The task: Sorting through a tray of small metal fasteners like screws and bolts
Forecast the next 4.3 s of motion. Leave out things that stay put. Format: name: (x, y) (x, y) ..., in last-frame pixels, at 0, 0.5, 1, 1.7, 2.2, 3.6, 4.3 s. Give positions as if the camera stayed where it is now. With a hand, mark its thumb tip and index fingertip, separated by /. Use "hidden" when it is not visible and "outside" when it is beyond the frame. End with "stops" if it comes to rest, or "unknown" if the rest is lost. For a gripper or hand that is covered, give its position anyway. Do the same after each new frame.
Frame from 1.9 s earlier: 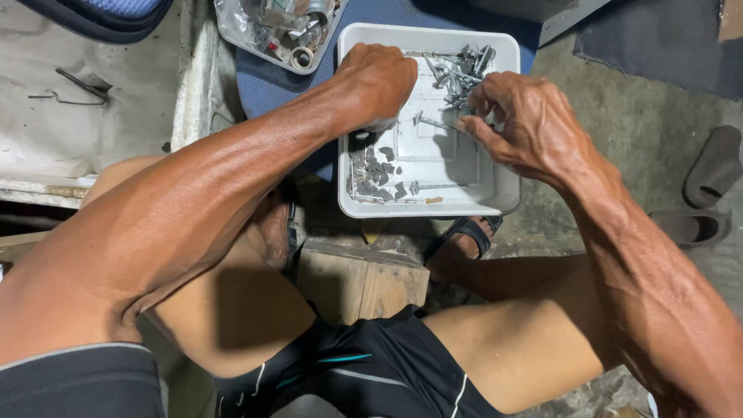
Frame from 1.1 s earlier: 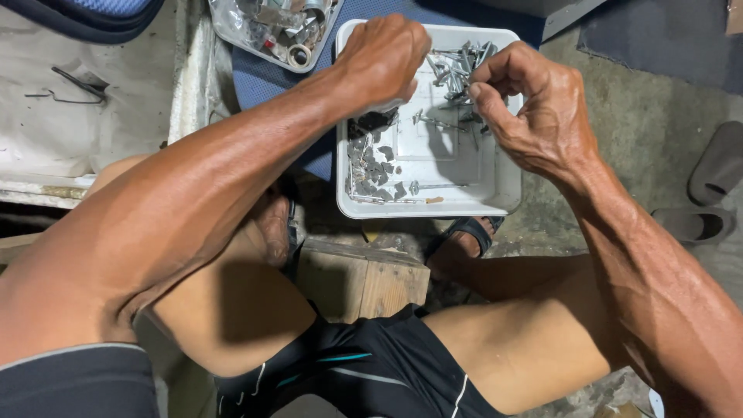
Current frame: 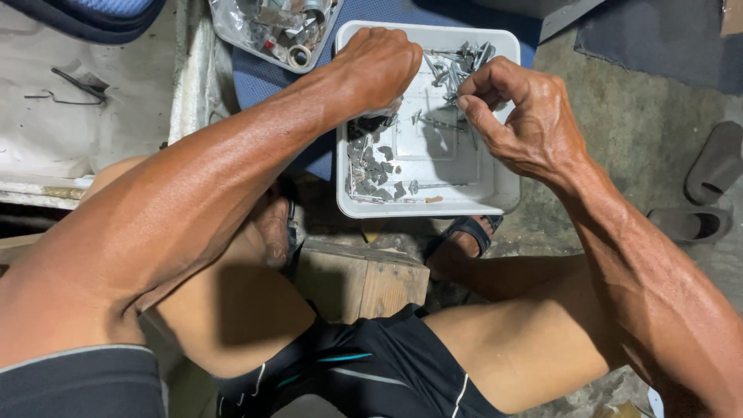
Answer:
silver roofing nail: (455, 99) (437, 95) (440, 98) (459, 83) hidden hidden hidden
silver roofing nail: hidden hidden hidden hidden hidden (465, 71) (468, 94)
left hand: (392, 88)/(400, 77) (418, 82)/(414, 79) (424, 87)/(425, 87) (460, 86)/(446, 85) (359, 60)/(384, 84) (475, 57)/(465, 58) (347, 52)/(368, 69)
right hand: (466, 99)/(468, 101) (452, 110)/(448, 113) (454, 109)/(451, 111) (467, 83)/(470, 81) (474, 100)/(482, 106) (473, 70)/(484, 69) (477, 89)/(481, 89)

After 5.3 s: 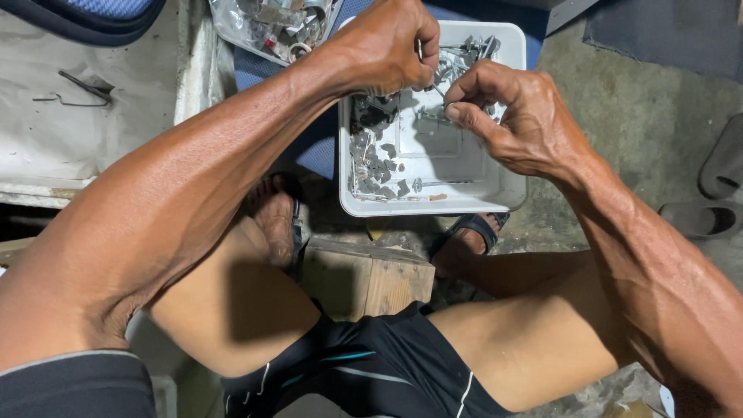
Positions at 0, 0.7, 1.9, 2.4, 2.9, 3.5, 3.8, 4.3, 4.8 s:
silver roofing nail: hidden hidden (450, 110) (492, 69) (467, 90) (462, 100) (448, 113) (446, 141) hidden
dark rubber washer: hidden hidden hidden hidden hidden hidden (442, 114) (407, 135) (407, 135)
left hand: (427, 82)/(425, 80) (383, 122)/(378, 108) (391, 76)/(404, 84) (468, 88)/(462, 87) (441, 92)/(431, 99) (463, 107)/(455, 87) (436, 106)/(441, 109) (401, 145)/(394, 126) (453, 115)/(453, 106)
right hand: (452, 105)/(453, 106) (487, 78)/(497, 78) (469, 117)/(460, 113) (501, 68)/(500, 64) (486, 89)/(487, 81) (461, 105)/(476, 99) (446, 121)/(461, 107) (465, 150)/(461, 146) (463, 111)/(458, 116)

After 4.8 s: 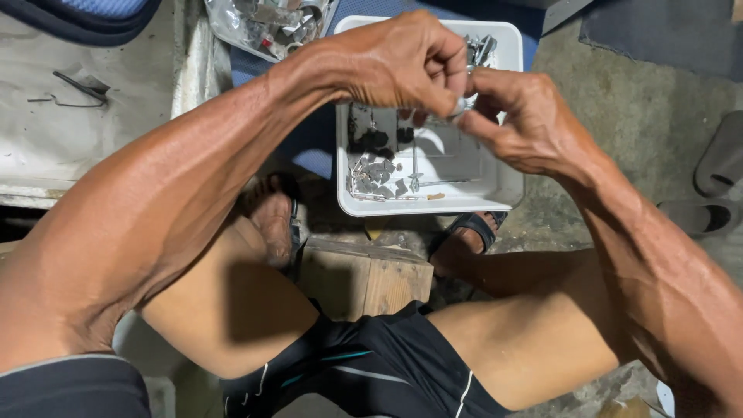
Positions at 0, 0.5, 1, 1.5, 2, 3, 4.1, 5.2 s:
silver roofing nail: (462, 106) (475, 77) (470, 94) (460, 108) (473, 112) hidden hidden hidden
dark rubber washer: hidden hidden hidden (455, 99) (452, 147) stops
left hand: (450, 114)/(451, 106) (464, 69)/(463, 63) (479, 105)/(460, 99) (464, 101)/(450, 85) (420, 84)/(413, 79) (483, 85)/(466, 82) (415, 66)/(408, 73) (461, 96)/(458, 106)
right hand: (460, 110)/(455, 115) (481, 78)/(484, 85) (459, 94)/(473, 114) (464, 114)/(478, 112) (488, 128)/(491, 115) (459, 105)/(482, 89) (483, 114)/(479, 89) (496, 107)/(498, 82)

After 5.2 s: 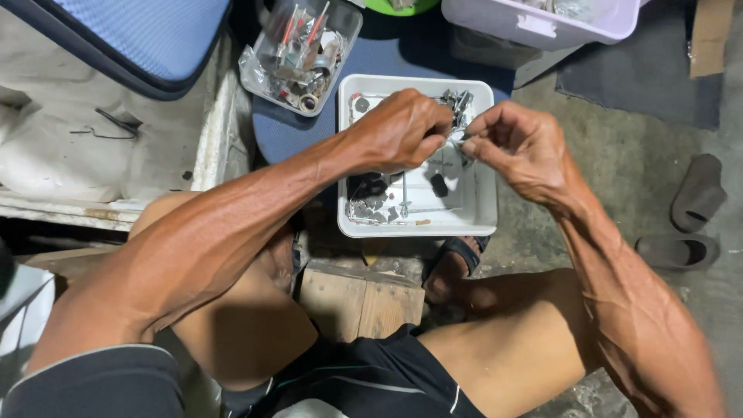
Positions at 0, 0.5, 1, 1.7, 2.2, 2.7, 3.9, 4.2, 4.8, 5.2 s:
silver roofing nail: (457, 138) (445, 124) (445, 143) (452, 186) hidden hidden hidden hidden hidden hidden
left hand: (438, 140)/(435, 147) (433, 123)/(430, 131) (449, 143)/(466, 124) (423, 138)/(423, 128) (442, 136)/(446, 132) (442, 142)/(435, 145) (427, 126)/(421, 125) (422, 124)/(415, 123) (440, 121)/(438, 122) (440, 125)/(441, 125)
right hand: (464, 149)/(465, 131) (451, 133)/(452, 120) (453, 140)/(455, 136) (477, 171)/(479, 150) (477, 162)/(479, 150) (465, 154)/(461, 140) (471, 135)/(469, 119) (463, 133)/(464, 113) (468, 128)/(468, 109) (459, 133)/(459, 120)

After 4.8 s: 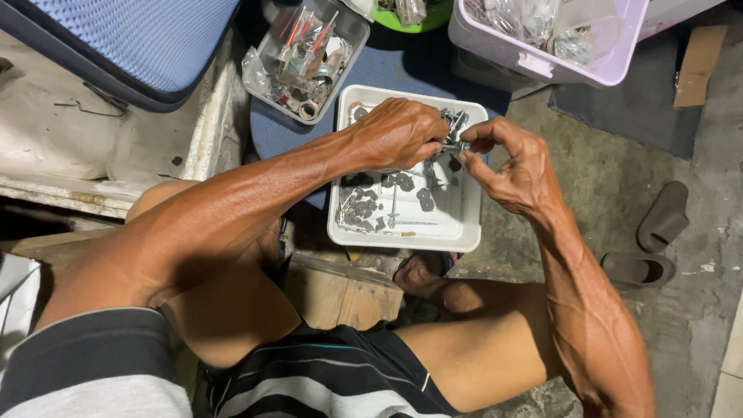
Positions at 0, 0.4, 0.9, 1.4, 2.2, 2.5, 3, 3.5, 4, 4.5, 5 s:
silver roofing nail: (454, 146) (453, 151) (442, 159) hidden hidden hidden hidden hidden hidden hidden hidden
silver roofing nail: hidden hidden hidden hidden (437, 140) (429, 176) hidden hidden hidden hidden hidden
left hand: (437, 144)/(435, 144) (437, 149)/(438, 149) (442, 163)/(448, 151) (421, 137)/(410, 136) (431, 152)/(428, 143) (407, 145)/(396, 143) (408, 149)/(396, 140) (428, 142)/(427, 144) (421, 148)/(411, 150) (437, 156)/(432, 142) (412, 142)/(403, 141)
right hand: (462, 155)/(465, 138) (454, 159)/(455, 147) (452, 165)/(453, 158) (452, 180)/(453, 178) (447, 158)/(444, 158) (437, 186)/(438, 185) (440, 149)/(439, 136) (452, 151)/(449, 134) (444, 157)/(443, 145) (434, 146)/(438, 144) (444, 173)/(448, 181)

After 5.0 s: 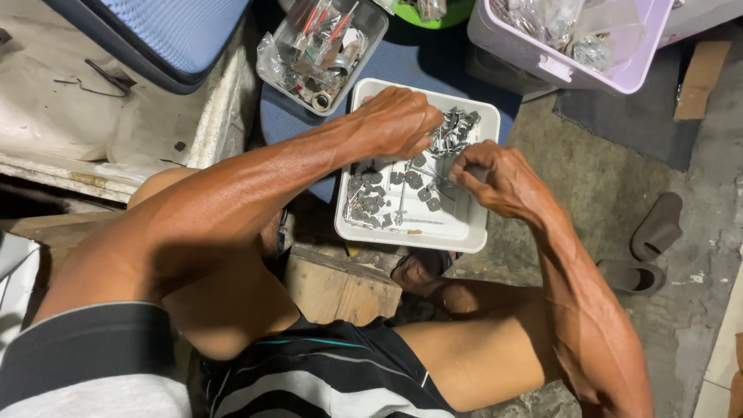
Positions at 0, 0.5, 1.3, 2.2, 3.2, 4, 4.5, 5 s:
silver roofing nail: hidden hidden (467, 138) (444, 145) hidden hidden hidden hidden
left hand: (423, 139)/(414, 138) (427, 141)/(418, 130) (445, 149)/(438, 148) (444, 151)/(453, 131) (409, 132)/(404, 129) (439, 137)/(440, 134) (443, 142)/(427, 151) (430, 157)/(426, 162)
right hand: (455, 172)/(458, 180) (457, 159)/(455, 152) (479, 136)/(476, 128) (449, 147)/(455, 140) (461, 166)/(457, 159) (461, 151)/(460, 144) (464, 149)/(465, 135) (454, 157)/(452, 144)

